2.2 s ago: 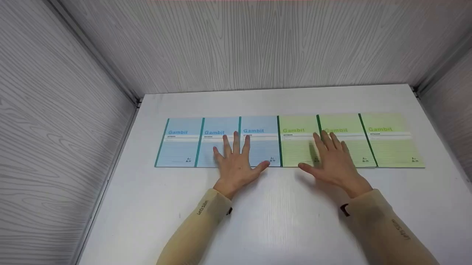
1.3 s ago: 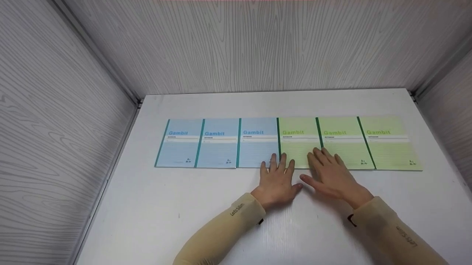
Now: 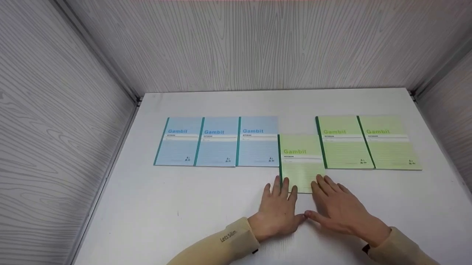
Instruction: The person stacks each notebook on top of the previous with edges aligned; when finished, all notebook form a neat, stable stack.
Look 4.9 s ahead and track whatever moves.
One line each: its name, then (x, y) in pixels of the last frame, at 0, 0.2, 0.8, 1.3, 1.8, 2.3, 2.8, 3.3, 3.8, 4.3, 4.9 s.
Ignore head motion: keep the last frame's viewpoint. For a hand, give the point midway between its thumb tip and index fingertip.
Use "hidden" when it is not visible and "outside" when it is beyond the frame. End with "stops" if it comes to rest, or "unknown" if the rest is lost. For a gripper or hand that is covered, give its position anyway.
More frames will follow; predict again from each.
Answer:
green Gambit notebook: (302, 162) (303, 163) (303, 164) (304, 161) (297, 159) (275, 145) (258, 138) stops
left hand: (297, 195) (296, 193) (286, 169) (286, 167) (278, 166) (252, 152) (236, 143) (235, 146) (236, 146) (241, 144) (301, 145)
right hand: (305, 192) (309, 186) (319, 173) (320, 170) (314, 166) (291, 153) (272, 142) (269, 145) (270, 146) (277, 145) (349, 141)

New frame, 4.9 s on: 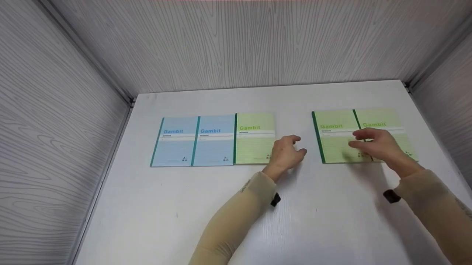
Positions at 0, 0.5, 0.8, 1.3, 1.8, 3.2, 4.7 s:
green Gambit notebook: (341, 135) (341, 136) (341, 136) (342, 134) (343, 131) (270, 133) (255, 137)
left hand: (298, 141) (320, 143) (320, 141) (324, 143) (324, 140) (247, 143) (233, 146)
right hand: (346, 135) (362, 142) (360, 143) (361, 144) (359, 138) (287, 140) (270, 143)

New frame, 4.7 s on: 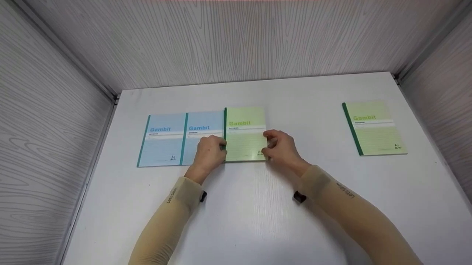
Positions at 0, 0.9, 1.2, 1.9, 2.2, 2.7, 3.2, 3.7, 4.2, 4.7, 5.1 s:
green Gambit notebook: (374, 127) (374, 127) (374, 127) (374, 128) (375, 128) (376, 130) (380, 130) (358, 127) (297, 127) (251, 126) (245, 131)
left hand: (222, 143) (274, 129) (313, 133) (359, 136) (363, 135) (365, 137) (364, 138) (335, 136) (274, 140) (229, 139) (222, 142)
right hand: (261, 139) (328, 126) (372, 127) (394, 134) (395, 134) (394, 136) (397, 133) (374, 134) (315, 136) (268, 132) (260, 136)

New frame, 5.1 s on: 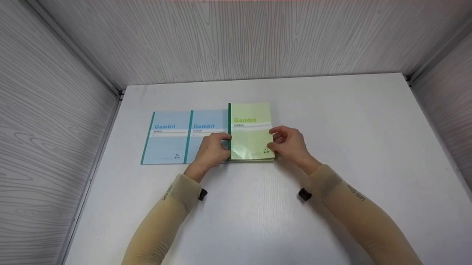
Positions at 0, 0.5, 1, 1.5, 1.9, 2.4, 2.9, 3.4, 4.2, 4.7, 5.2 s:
blue Gambit notebook: (207, 135) (207, 135) (207, 135) (207, 135) (207, 135) (207, 136) (206, 154) (206, 155) (195, 149) (241, 126) (250, 132)
left hand: (227, 142) (227, 143) (226, 144) (227, 144) (215, 149) (208, 163) (207, 183) (189, 168) (171, 156) (213, 131) (226, 137)
right hand: (266, 136) (266, 138) (266, 137) (265, 138) (239, 151) (214, 173) (215, 193) (219, 177) (215, 166) (256, 129) (266, 131)

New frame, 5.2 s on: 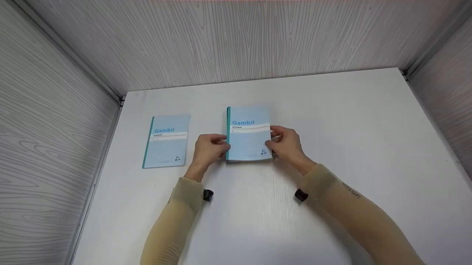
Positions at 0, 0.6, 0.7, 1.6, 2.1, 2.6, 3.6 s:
left hand: (225, 138) (225, 139) (225, 140) (153, 140) (149, 143) (145, 144) unknown
right hand: (265, 131) (265, 133) (265, 133) (197, 147) (181, 150) (181, 151) unknown

